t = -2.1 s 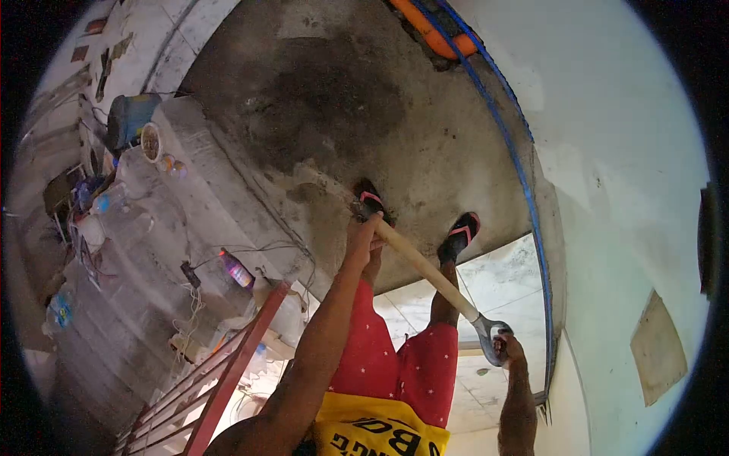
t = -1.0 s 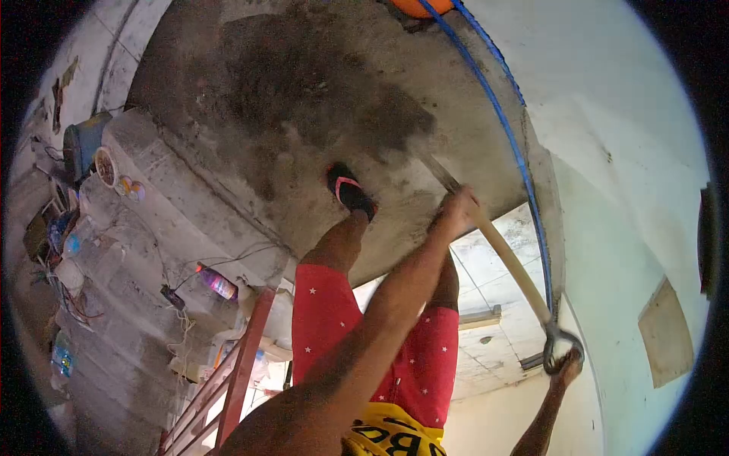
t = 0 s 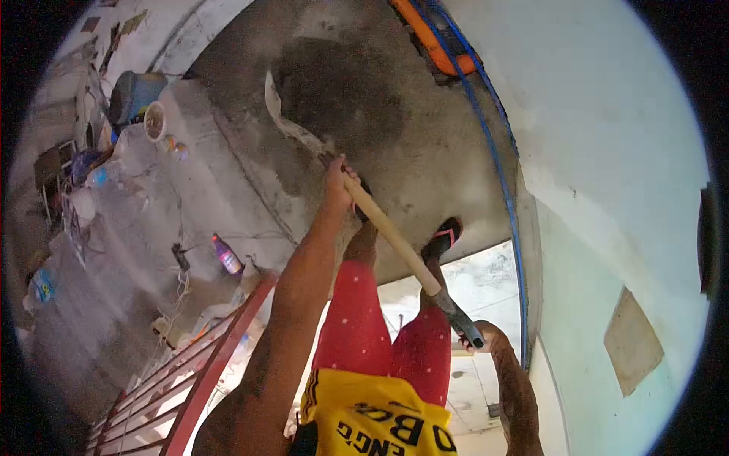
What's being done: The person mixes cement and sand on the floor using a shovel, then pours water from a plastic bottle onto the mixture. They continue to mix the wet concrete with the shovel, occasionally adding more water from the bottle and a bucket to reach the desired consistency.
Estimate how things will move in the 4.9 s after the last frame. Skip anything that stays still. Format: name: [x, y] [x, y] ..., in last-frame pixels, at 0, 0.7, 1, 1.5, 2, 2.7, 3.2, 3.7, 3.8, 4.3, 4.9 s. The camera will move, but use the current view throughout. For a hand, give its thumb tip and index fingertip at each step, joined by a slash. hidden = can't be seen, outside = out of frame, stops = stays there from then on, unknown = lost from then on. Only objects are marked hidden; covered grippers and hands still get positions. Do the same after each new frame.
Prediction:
shovel with wooden shaft and dark D-grip: [362, 199] [274, 159] [178, 147] [178, 66] [93, 43] hidden hidden outside outside [231, 20] [223, 16]
left hand: [345, 163]/[348, 168] [330, 141]/[341, 147] [264, 117]/[286, 118] [219, 65]/[242, 60] [143, 40]/[167, 30] [101, 24]/[111, 7] [146, 42]/[147, 35] outside outside [248, 42]/[249, 40] [219, 33]/[221, 30]
right hand: [466, 333]/[463, 338] [317, 336]/[365, 303] [53, 358]/[43, 268] unknown

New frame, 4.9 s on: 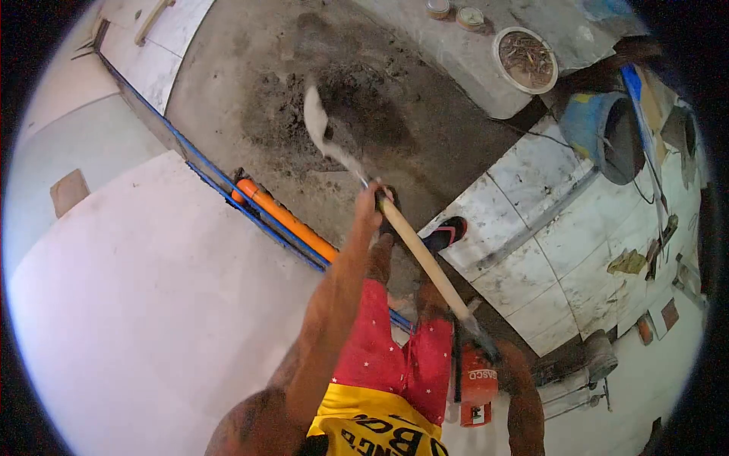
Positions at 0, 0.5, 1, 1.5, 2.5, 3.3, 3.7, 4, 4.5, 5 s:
shovel with wooden shaft and dark D-grip: [387, 209] [444, 234] [506, 189] [335, 142] [290, 323] [230, 375] [96, 385] [176, 201] [182, 265] [148, 330]
left hand: [380, 183]/[381, 187] [439, 192]/[440, 199] [505, 169]/[506, 172] [327, 98]/[330, 103] [315, 276]/[334, 276] [275, 314]/[290, 322] [121, 317]/[154, 326] [227, 165]/[236, 157] [232, 236]/[246, 224] [195, 295]/[215, 297]
right hand: [493, 349]/[489, 356] [537, 370]/[531, 370] [608, 312]/[605, 319] [483, 337]/[493, 313] [346, 443]/[325, 429] outside unknown

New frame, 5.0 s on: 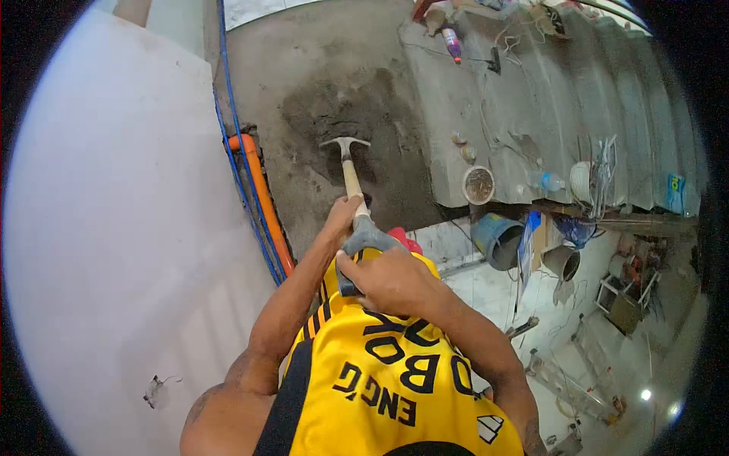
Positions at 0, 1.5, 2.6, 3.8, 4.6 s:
shovel with wooden shaft and dark D-grip: [354, 194] [484, 166] [424, 186] [377, 196] [351, 135]
clear plastic water bottle: [508, 141] [524, 128] [314, 144] [305, 176] [295, 186]
left hand: [361, 196]/[364, 203] [533, 132]/[540, 128] [333, 139]/[326, 136] [315, 168]/[306, 168] [298, 197]/[289, 199]
right hand: [362, 294]/[352, 259] [499, 222]/[489, 197] [460, 270]/[460, 232] [404, 186]/[413, 189] [353, 157]/[362, 131]

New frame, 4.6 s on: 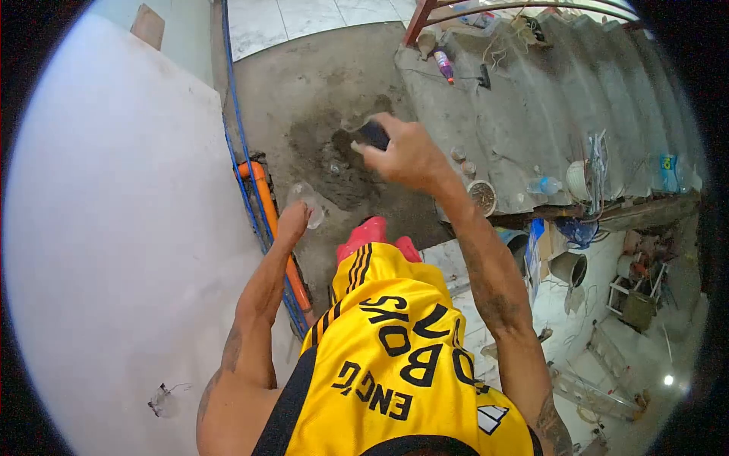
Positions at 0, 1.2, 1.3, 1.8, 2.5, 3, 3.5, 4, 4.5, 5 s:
shovel with wooden shaft and dark D-grip: [364, 131] [384, 173] [385, 169] [394, 159] [401, 162] [410, 136] [430, 156] [480, 146] [497, 145] [480, 156]
clear plastic water bottle: [306, 204] [311, 192] [313, 196] [316, 203] [320, 189] [307, 194] [322, 136] [440, 118] [489, 143] [501, 150]
left hand: [311, 210]/[303, 212] [322, 180]/[314, 180] [322, 179]/[316, 180] [333, 181]/[327, 180] [336, 183]/[326, 182] [321, 187]/[311, 190] [363, 123]/[350, 127] [497, 112]/[492, 109] [525, 133]/[525, 133] [497, 125]/[493, 120]
right hand: [368, 149]/[373, 129] [412, 172]/[418, 174] [413, 169]/[417, 176] [418, 151]/[422, 159] [427, 157]/[433, 162] [441, 128]/[444, 133] [434, 176]/[445, 165] [484, 175]/[487, 164] [505, 172]/[502, 170] [497, 191]/[499, 180]

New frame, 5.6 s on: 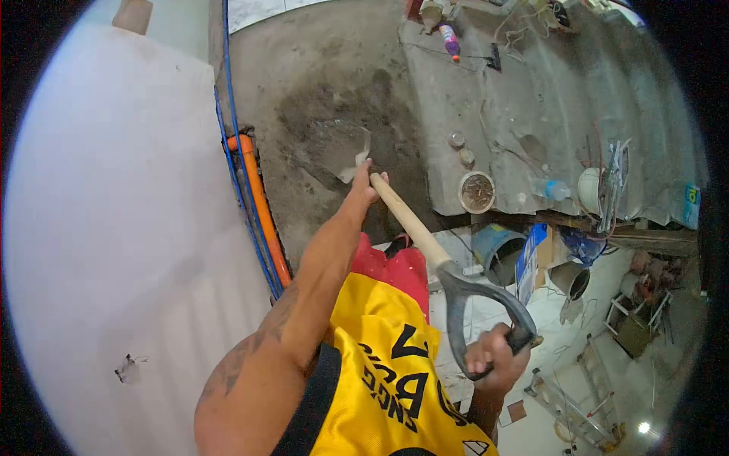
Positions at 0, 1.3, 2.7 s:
shovel with wooden shaft and dark D-grip: [401, 213] [368, 233] [380, 249]
left hand: [369, 163]/[376, 169] [365, 210]/[363, 213] [385, 235]/[384, 235]
right hand: [493, 339]/[495, 343] [415, 313]/[411, 315] [424, 344]/[424, 345]

